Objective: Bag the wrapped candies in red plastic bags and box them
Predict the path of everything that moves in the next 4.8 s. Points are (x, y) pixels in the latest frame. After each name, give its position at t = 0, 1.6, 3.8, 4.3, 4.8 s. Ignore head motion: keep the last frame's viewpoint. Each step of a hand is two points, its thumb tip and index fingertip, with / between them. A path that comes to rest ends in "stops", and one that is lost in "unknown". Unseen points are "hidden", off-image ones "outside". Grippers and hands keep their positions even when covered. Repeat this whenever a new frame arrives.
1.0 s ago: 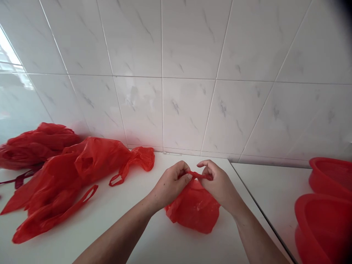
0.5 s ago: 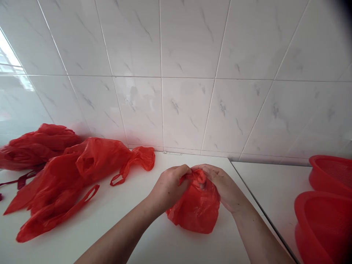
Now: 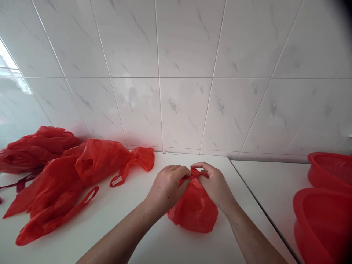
red plastic bag: (194, 205) (181, 189) hidden outside outside
red plastic bag: (55, 213) (55, 213) (55, 213) (59, 208) (116, 173)
right hand: (198, 178)/(192, 171) (187, 183)/(189, 170) unknown

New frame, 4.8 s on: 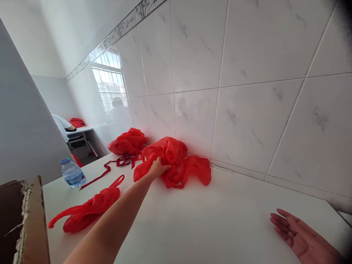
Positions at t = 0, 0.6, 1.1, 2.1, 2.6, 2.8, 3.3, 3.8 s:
red plastic bag: (197, 169) (205, 174) (229, 215) (243, 209) (248, 233) (253, 253) (256, 255) (260, 256)
red plastic bag: (169, 172) (167, 186) stops
left hand: (169, 166)/(166, 161) (203, 185)/(203, 185) (220, 228)/(218, 235) (213, 209)/(217, 209) (208, 205)/(214, 195) (222, 241)/(234, 228) (228, 235)/(241, 234) (219, 206)/(215, 188)
right hand: (288, 217)/(278, 211) (263, 215)/(260, 215) (242, 220)/(243, 212) (241, 221)/(230, 217) (269, 242)/(264, 244) (255, 241)/(243, 236) (270, 236)/(260, 227) (287, 238)/(283, 238)

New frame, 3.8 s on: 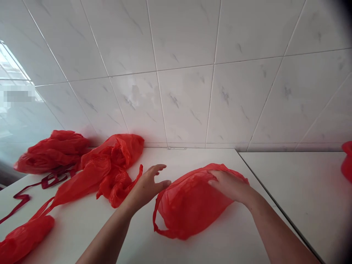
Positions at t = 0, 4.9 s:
left hand: (169, 182)/(166, 168) (171, 186)/(172, 185)
right hand: (212, 181)/(211, 183) (218, 181)/(215, 174)

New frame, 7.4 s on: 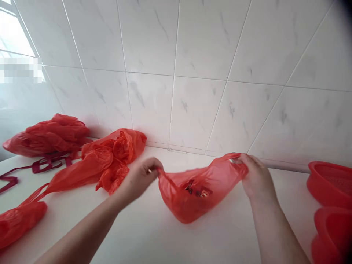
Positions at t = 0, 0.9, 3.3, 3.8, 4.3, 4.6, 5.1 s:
red plastic bag: (195, 193) (213, 195) hidden (28, 223) (29, 231) stops
red plastic bag: (114, 177) (114, 177) (114, 177) (114, 177) (144, 181) (180, 184) (176, 183)
small crumpled red plastic bag: hidden hidden hidden hidden (130, 171) (177, 164) (168, 161)
left hand: (160, 174)/(163, 176) (214, 167)/(214, 154) unknown
right hand: (240, 155)/(238, 159) (211, 159)/(208, 172) unknown

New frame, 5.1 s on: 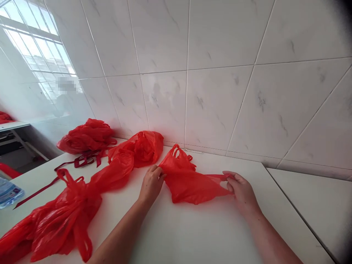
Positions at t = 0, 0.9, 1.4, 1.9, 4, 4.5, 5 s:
red plastic bag: (193, 186) (209, 204) (214, 206) (215, 222) (214, 206) stops
left hand: (163, 175)/(164, 179) (184, 184)/(180, 185) (194, 181)/(193, 190) (181, 173)/(180, 177) (195, 189)/(194, 188) (198, 193)/(194, 191) (198, 191)/(196, 189)
right hand: (227, 178)/(223, 174) (239, 208)/(234, 198) (230, 217)/(219, 215) unknown

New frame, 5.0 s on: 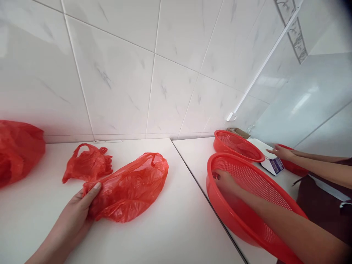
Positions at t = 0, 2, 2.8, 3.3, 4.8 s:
red plastic bag: (129, 189) (128, 186) (125, 180) (105, 179) (116, 185)
left hand: (109, 185)/(109, 184) (95, 182)/(106, 182) (79, 189)/(79, 184) (23, 151)/(16, 157) (100, 159)/(100, 165)

